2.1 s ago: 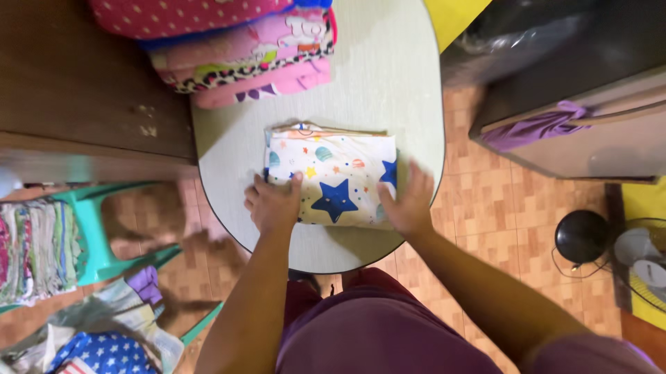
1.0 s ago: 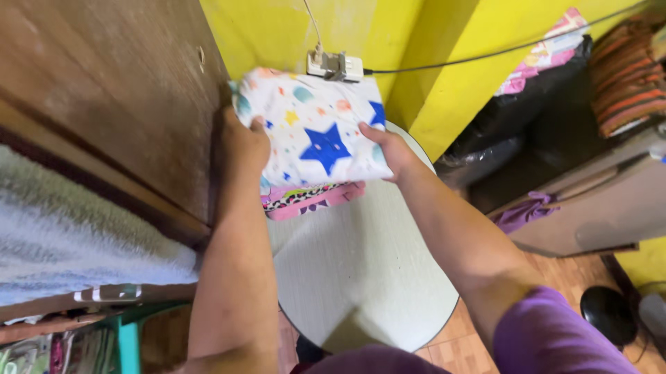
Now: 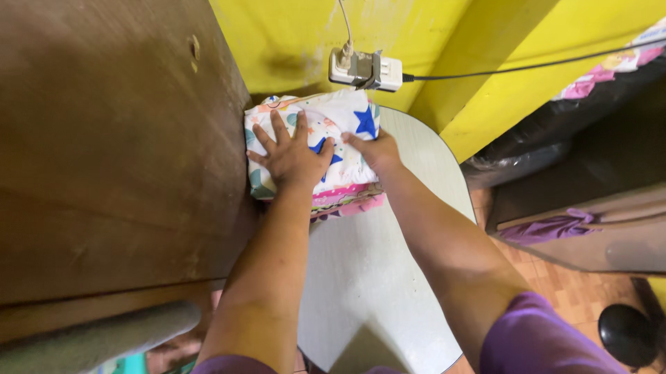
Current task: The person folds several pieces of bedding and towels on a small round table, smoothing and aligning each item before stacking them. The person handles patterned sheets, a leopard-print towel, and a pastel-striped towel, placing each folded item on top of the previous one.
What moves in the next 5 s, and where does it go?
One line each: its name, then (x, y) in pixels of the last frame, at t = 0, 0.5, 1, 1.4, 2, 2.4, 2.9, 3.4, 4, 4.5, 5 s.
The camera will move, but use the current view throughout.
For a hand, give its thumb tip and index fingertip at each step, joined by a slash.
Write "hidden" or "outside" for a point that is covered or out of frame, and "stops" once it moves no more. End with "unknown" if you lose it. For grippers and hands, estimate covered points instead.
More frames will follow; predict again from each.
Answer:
white blanket with blue stars: (312, 142) (293, 149) stops
left hand: (332, 145)/(302, 115) (343, 181)/(322, 134) outside/(287, 350) outside outside outside outside outside outside outside outside
right hand: (348, 137)/(360, 134) (366, 249)/(389, 213) outside/(375, 369) outside outside outside outside outside unknown

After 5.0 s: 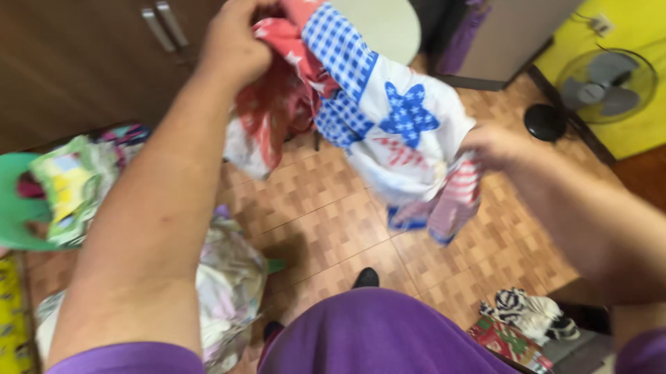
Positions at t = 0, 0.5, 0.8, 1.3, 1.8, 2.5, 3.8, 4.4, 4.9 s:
red, white and blue star-and-stripe sheet: (369, 119) (411, 210) (421, 182) (423, 97) (427, 78) (439, 63) outside (402, 6) (405, 22)
left hand: (278, 44)/(278, 6) (377, 159)/(394, 166) (376, 142)/(386, 134) (396, 77)/(393, 50) (402, 42)/(388, 20) (396, 30)/(392, 18) outside (343, 66)/(326, 62) (327, 79)/(324, 80)
right hand: (451, 151)/(433, 142) (454, 191)/(428, 173) (465, 194)/(450, 178) (455, 134)/(455, 129) (474, 93)/(457, 97) (503, 77)/(500, 80) outside (432, 77)/(447, 71) (450, 99)/(452, 90)

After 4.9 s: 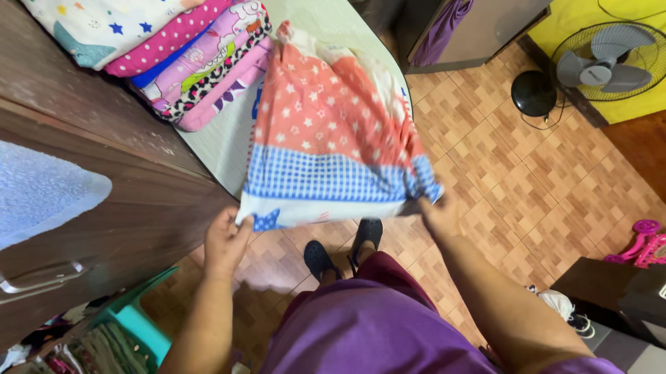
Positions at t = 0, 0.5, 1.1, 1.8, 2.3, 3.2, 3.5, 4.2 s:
red, white and blue star-and-stripe sheet: (335, 135) (331, 147) (332, 151) (335, 148) (347, 139) (343, 106) (338, 119) (333, 128)
left hand: (251, 220)/(248, 219) (278, 200)/(253, 184) (277, 193)/(240, 174) (297, 119)/(292, 113) (359, 148)/(336, 121) (333, 218)/(335, 164) (290, 222)/(307, 193) (249, 124)/(244, 127)
right hand: (420, 198)/(420, 186) (384, 190)/(406, 170) (386, 186)/(408, 168) (385, 157)/(381, 131) (367, 130)/(371, 104) (436, 150)/(405, 120) (418, 142)/(399, 136) (422, 103)/(419, 101)

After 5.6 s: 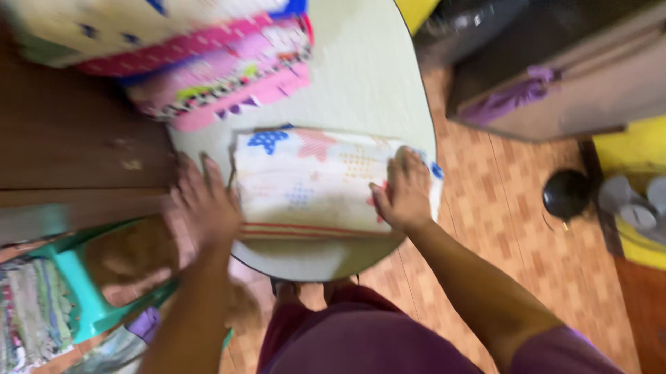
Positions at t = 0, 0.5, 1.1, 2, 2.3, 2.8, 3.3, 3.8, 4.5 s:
red, white and blue star-and-stripe sheet: (331, 185) (333, 187) (392, 66) (361, 203) (363, 192) (371, 170) (361, 168) (357, 175) outside
left hand: (236, 183)/(209, 157) (309, 214)/(315, 216) (320, 122)/(322, 93) (325, 212)/(322, 218) (336, 180)/(322, 168) (351, 126)/(334, 100) (364, 152)/(313, 128) (331, 149)/(340, 122) outside
right hand: (371, 186)/(392, 150) (343, 175)/(338, 153) (434, 149)/(437, 101) (380, 249)/(374, 227) (410, 203)/(403, 205) (411, 162)/(433, 166) (381, 166)/(403, 145) (402, 204)/(402, 188) (391, 6)/outside

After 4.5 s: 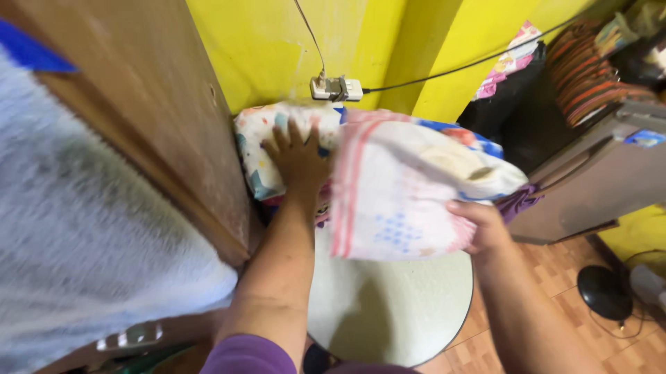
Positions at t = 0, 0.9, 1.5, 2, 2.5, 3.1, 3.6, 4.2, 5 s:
red, white and blue star-and-stripe sheet: (416, 187) (284, 136) (293, 149) (293, 156) (289, 138) (289, 138) (289, 138) hidden hidden
left hand: (325, 151)/(313, 124) (323, 159)/(319, 149) (316, 157)/(273, 121) (299, 151)/(276, 129) (315, 191)/(294, 158) outside/(271, 346) outside outside outside
right hand: (453, 209)/(440, 180) (305, 140)/(309, 147) (291, 133)/(297, 115) (304, 139)/(307, 122) (333, 203)/(335, 172) outside/(339, 337) outside outside outside

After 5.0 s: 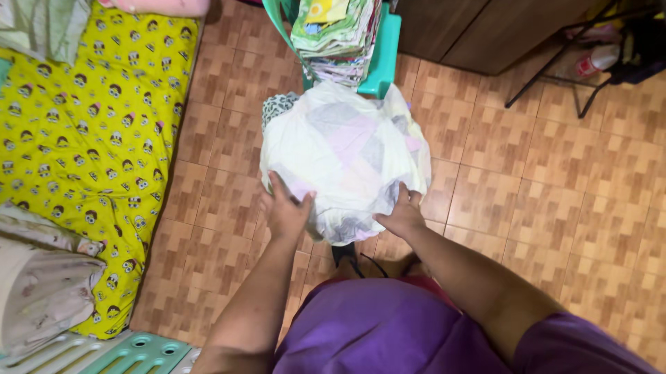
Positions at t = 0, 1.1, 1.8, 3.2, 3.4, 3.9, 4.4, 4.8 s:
white pastel-patterned sheet: (346, 161) (325, 171) (355, 161) outside outside outside outside outside
left hand: (312, 196)/(269, 172) (329, 234)/(336, 209) (315, 210)/(315, 197) outside outside (611, 152)/(607, 184) outside outside
right hand: (376, 218)/(406, 183) (347, 186)/(349, 155) (375, 218)/(363, 193) (594, 214)/(593, 188) outside outside outside outside

